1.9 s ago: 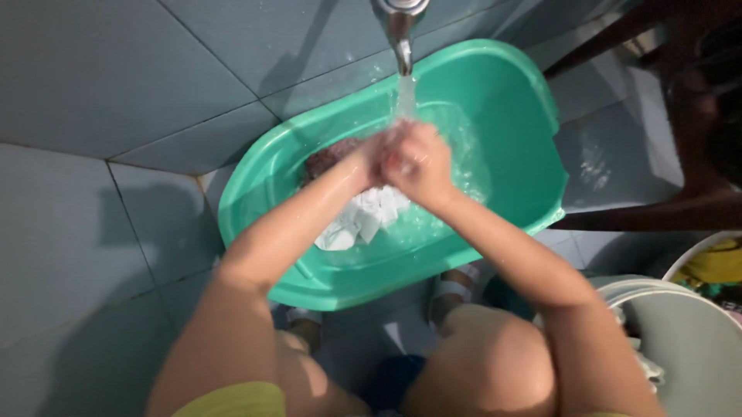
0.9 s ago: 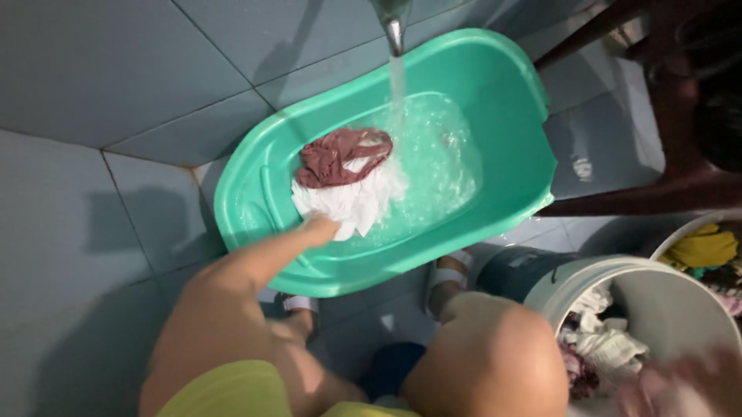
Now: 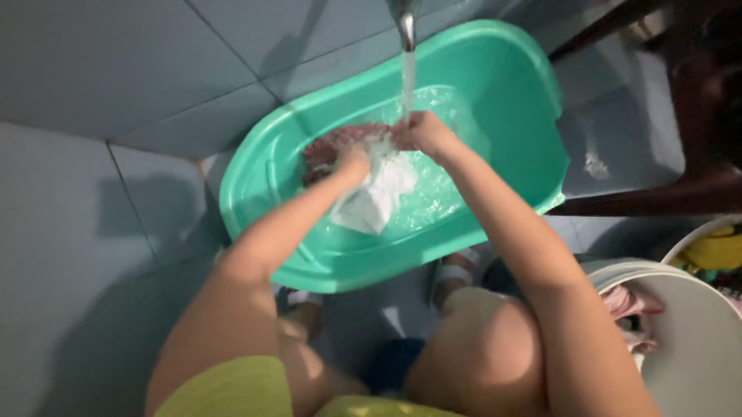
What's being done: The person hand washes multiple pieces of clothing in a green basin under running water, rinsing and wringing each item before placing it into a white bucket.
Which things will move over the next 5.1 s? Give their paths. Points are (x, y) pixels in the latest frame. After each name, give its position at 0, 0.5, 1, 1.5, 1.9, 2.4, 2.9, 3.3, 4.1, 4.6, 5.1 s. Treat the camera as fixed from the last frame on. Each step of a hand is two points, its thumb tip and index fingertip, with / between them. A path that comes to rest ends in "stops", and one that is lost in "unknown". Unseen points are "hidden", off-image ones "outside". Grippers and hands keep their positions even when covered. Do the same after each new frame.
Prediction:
white garment: (373, 191) (399, 131) (391, 92) (373, 83) (380, 135) (417, 145) (412, 123) (405, 118) (410, 107) (437, 109) (380, 223)
left hand: (366, 159)/(367, 153) (393, 89)/(402, 91) (366, 34)/(378, 33) (345, 37)/(362, 36) (296, 74)/(290, 75) (396, 124)/(398, 96) (421, 99)/(413, 88) (388, 112)/(383, 102) (397, 92)/(392, 79) (400, 97)/(414, 94) (405, 196)/(415, 209)
right hand: (398, 140)/(396, 135) (388, 159)/(406, 151) (371, 155)/(378, 150) (384, 137)/(379, 130) (474, 139)/(485, 123) (427, 101)/(432, 119) (413, 166)/(443, 129) (414, 120)/(408, 109) (430, 154)/(404, 145) (462, 99)/(454, 89) (372, 250)/(369, 237)

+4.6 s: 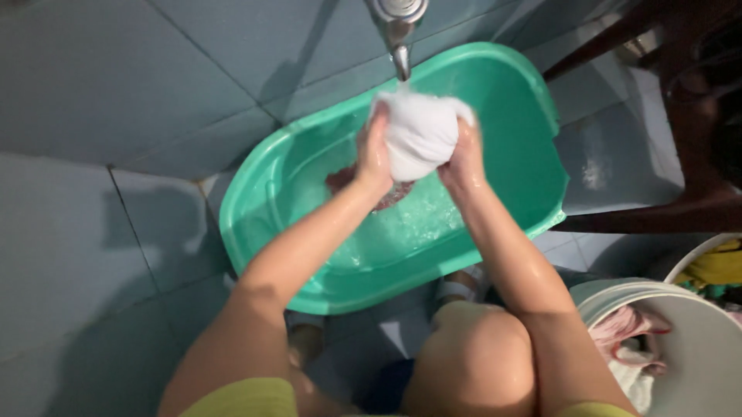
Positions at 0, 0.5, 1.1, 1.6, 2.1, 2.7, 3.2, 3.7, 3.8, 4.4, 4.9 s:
light pink garment: (626, 326) (626, 326) (626, 326) (626, 326) (559, 346) (571, 366) (584, 386) (584, 386) (584, 386) (584, 386) hidden
white garment: (420, 133) (354, 256) (740, 385) (582, 343) (597, 337) (597, 337) (597, 337) hidden hidden hidden hidden
maroon underwear: (371, 189) (371, 189) (371, 189) (371, 189) (371, 189) (371, 189) (373, 194) (408, 192) (403, 201) (404, 184) (396, 158)
left hand: (389, 116)/(404, 111) (399, 213)/(411, 225) (552, 264)/(560, 253) (427, 256)/(431, 242) (398, 252)/(404, 244) (369, 254)/(375, 240) (346, 184)/(339, 173) (394, 196)/(383, 182) (377, 197)/(363, 180) (413, 157)/(403, 148) (396, 130)/(398, 114)
right hand: (452, 116)/(444, 106) (362, 273)/(358, 260) outside (505, 333)/(518, 303) (499, 325)/(494, 311) (516, 349)/(501, 321) (556, 336)/(573, 329) (542, 315)/(550, 308) (548, 315)/(555, 310) (629, 301)/(634, 307) (420, 136)/(423, 135)

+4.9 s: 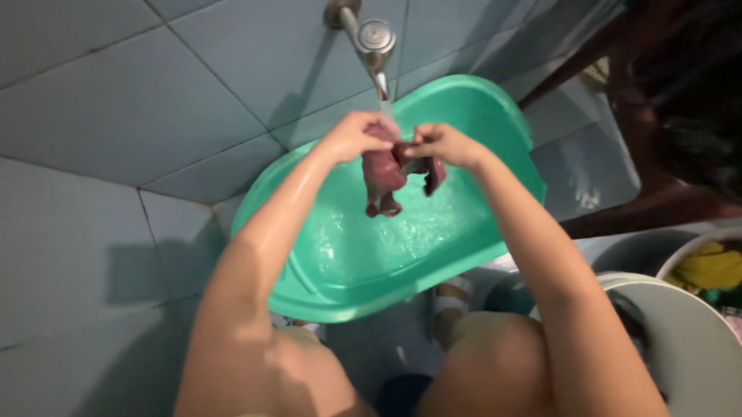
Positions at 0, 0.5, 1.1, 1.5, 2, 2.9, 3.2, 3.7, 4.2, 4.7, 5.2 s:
maroon underwear: (392, 169) (394, 196) (389, 154) (389, 178) (395, 169) (383, 148) (393, 145) (401, 153) (387, 193) (417, 201) (528, 227)
blue-gray garment: (618, 321) (618, 321) (618, 321) (618, 321) (618, 321) (618, 321) (618, 321) (618, 321) (618, 321) (618, 321) (559, 268)
left hand: (390, 143)/(391, 131) (398, 125)/(393, 135) (378, 113)/(369, 124) (331, 183)/(325, 162) (384, 171)/(387, 142) (358, 140)/(378, 149) (375, 122)/(374, 112) (390, 132)/(382, 122) (398, 175)/(413, 187) (436, 177)/(441, 191) (545, 185)/(544, 203)
right hand: (411, 148)/(414, 148) (401, 135)/(386, 145) (404, 162)/(408, 153) (442, 146)/(436, 140) (400, 140)/(396, 148) (383, 166)/(387, 130) (402, 180)/(395, 154) (412, 136)/(398, 133) (369, 215)/(361, 206) (419, 231)/(423, 213) (573, 287)/(596, 275)

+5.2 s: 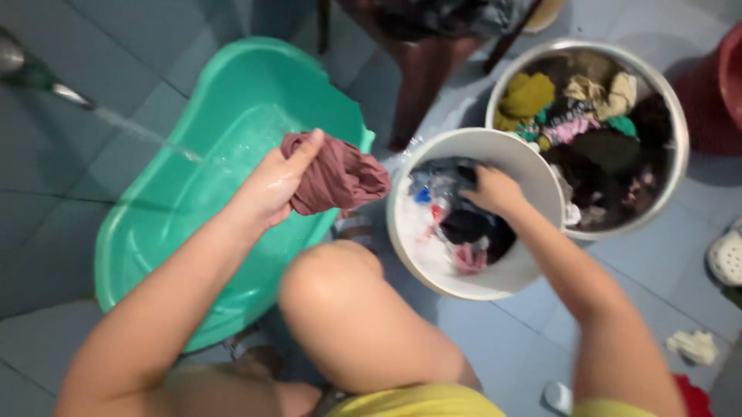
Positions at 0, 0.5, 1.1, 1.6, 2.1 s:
maroon underwear: (334, 174) (466, 192) (469, 187) hidden hidden
blue-gray garment: (445, 181) (458, 239) (446, 243) (462, 209) (497, 203)
left hand: (311, 131)/(334, 144) (483, 177)/(464, 157) (321, 165)/(322, 160) (180, 182)/(180, 175) (108, 21)/(1, 8)
right hand: (464, 191)/(480, 170) (420, 256)/(430, 235) (436, 220)/(459, 189) (445, 233)/(453, 211) (445, 233)/(452, 213)

